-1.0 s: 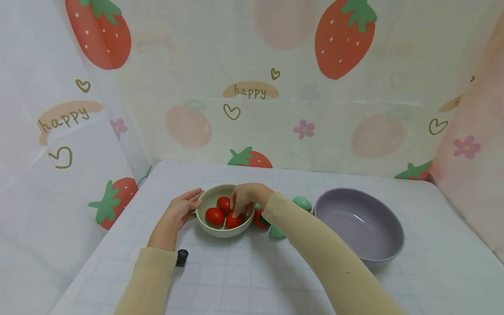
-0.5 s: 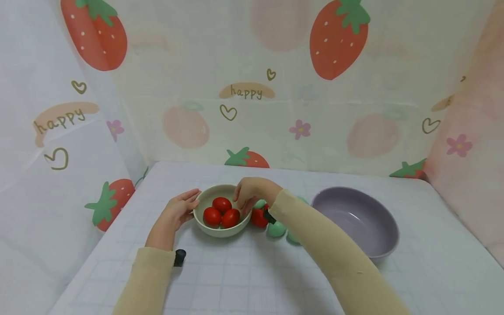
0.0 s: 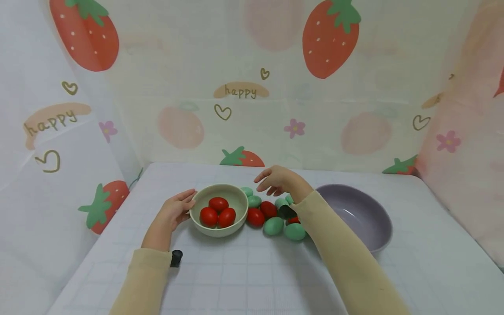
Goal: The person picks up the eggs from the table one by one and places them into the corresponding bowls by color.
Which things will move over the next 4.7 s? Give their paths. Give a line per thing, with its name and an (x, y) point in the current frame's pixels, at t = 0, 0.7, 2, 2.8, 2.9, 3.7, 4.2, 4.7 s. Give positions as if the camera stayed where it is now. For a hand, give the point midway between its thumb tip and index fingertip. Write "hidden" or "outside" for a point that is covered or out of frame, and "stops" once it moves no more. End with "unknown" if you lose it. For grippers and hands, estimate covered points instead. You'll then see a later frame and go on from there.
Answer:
red egg: (268, 210) (268, 210) (266, 197) (255, 195) (252, 195) (230, 209) (221, 220) (220, 223)
right hand: (253, 185) (261, 199) (261, 189) (252, 186) (249, 186) (227, 199) (216, 214) (216, 216)

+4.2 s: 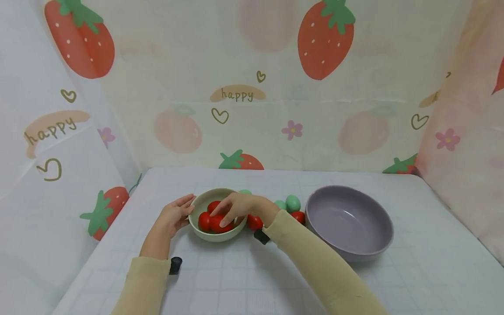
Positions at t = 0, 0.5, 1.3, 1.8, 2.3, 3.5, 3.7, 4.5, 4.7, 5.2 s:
red egg: (255, 222) (255, 222) (255, 222) (255, 222) (254, 221) (256, 215) (258, 210) (252, 200) (248, 200) (234, 201)
right hand: (215, 217) (215, 219) (240, 197) (254, 199) (251, 206) (252, 205) (253, 200) (250, 190) (247, 190) (232, 191)

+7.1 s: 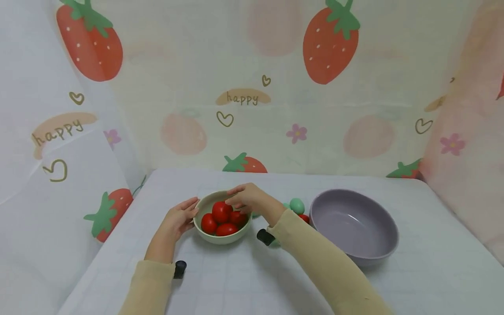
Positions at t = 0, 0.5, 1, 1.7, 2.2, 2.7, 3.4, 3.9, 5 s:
red egg: (303, 219) (303, 219) (303, 219) (302, 222) (300, 221) (298, 217) (294, 188) (283, 185) (252, 199)
right hand: (225, 196) (243, 189) (266, 195) (293, 209) (293, 214) (291, 213) (288, 184) (278, 181) (251, 192)

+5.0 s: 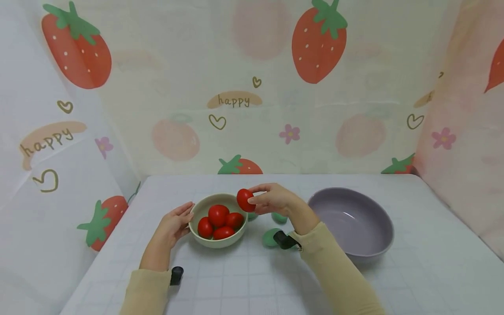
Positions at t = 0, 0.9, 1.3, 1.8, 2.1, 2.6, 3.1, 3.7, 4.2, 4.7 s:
red egg: (247, 200) (232, 205) stops
left hand: (195, 205) (195, 205) (195, 205) (196, 205) (196, 205) (191, 195) (215, 192) (238, 199) (258, 214) (270, 229)
right hand: (245, 194) (230, 198) (230, 201) (235, 203) (249, 198) (289, 185) (325, 180) (353, 188) (363, 193) (365, 192)

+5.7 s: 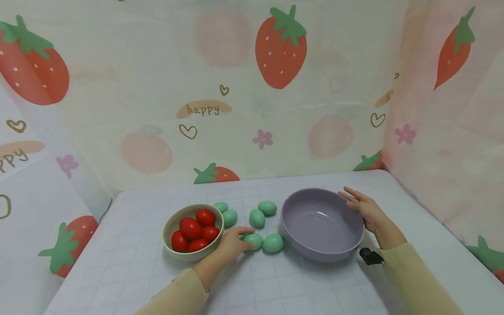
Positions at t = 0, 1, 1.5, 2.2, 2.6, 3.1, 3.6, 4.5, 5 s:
mint green egg: (253, 242) (261, 231) (270, 223) (288, 213) (299, 205) (310, 207) (314, 216) (315, 219) (316, 220)
left hand: (252, 233) (259, 223) (267, 214) (283, 205) (293, 198) (304, 198) (310, 209) stops

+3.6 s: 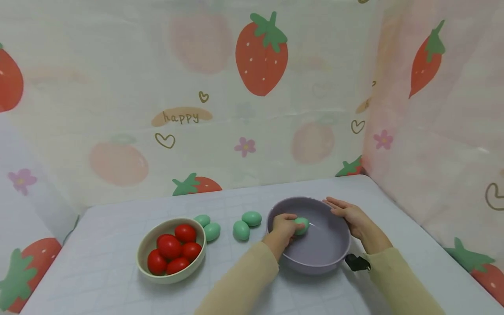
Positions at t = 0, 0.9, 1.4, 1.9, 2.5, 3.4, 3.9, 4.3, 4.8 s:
mint green egg: (300, 226) (301, 229) (302, 230) (303, 237) stops
left hand: (295, 218) (296, 221) (295, 221) (292, 214) (279, 214) (252, 238) (255, 245) stops

